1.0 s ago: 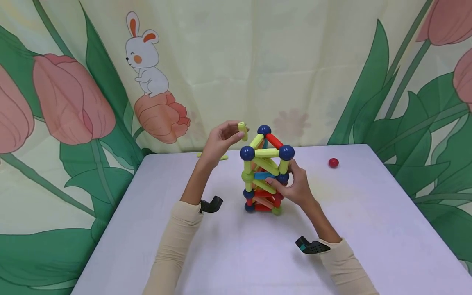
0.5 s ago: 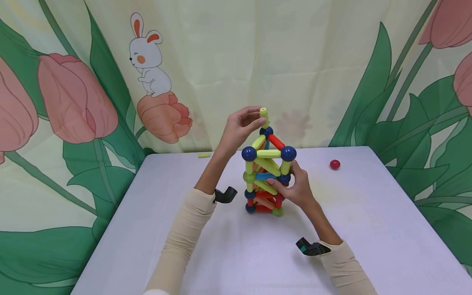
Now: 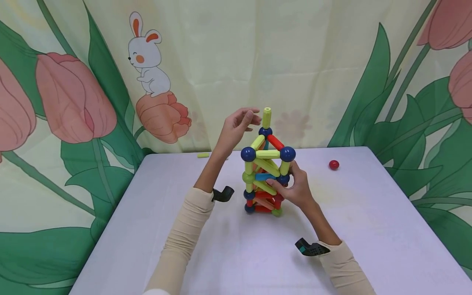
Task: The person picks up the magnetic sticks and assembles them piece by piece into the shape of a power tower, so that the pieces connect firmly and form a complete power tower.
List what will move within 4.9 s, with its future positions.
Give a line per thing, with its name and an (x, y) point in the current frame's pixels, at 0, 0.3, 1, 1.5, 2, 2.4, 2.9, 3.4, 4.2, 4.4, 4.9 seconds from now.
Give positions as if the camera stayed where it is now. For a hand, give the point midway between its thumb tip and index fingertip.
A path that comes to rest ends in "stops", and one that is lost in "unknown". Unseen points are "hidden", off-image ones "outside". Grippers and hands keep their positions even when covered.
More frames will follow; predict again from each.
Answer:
short lime-green magnetic stick: (204, 155) (204, 155) (204, 155) (208, 161) (225, 134) (243, 141) stops
short lime-green magnetic stick: (222, 158) (222, 158) (222, 158) (222, 158) (222, 158) hidden hidden hidden hidden (227, 163) (222, 137)
left hand: (258, 114) (231, 129) (206, 155) (214, 159) (228, 131) (245, 134) (254, 138) (242, 132) (228, 161) (227, 164) (226, 141)

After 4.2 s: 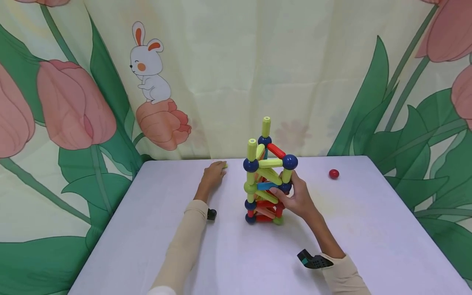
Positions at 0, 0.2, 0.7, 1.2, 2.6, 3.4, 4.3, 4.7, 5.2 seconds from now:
short lime-green magnetic stick: (266, 127) (266, 127) (266, 127) (266, 127) (266, 127) (266, 127) (266, 127) (264, 128) (263, 136)
short lime-green magnetic stick: hidden (226, 170) (222, 144) (258, 153) (287, 150) stops
red magnetic ball: (333, 174) (333, 174) (333, 174) (333, 174) hidden (317, 157) (267, 111) (265, 113) (260, 125)
left hand: (228, 168) (227, 171) (226, 148) (260, 157) (250, 162) (252, 163) (250, 154) (250, 152) (255, 147)
right hand: (279, 185) (279, 185) (277, 185) (273, 184) (323, 161) (316, 155) (270, 107) (268, 119) (264, 133)

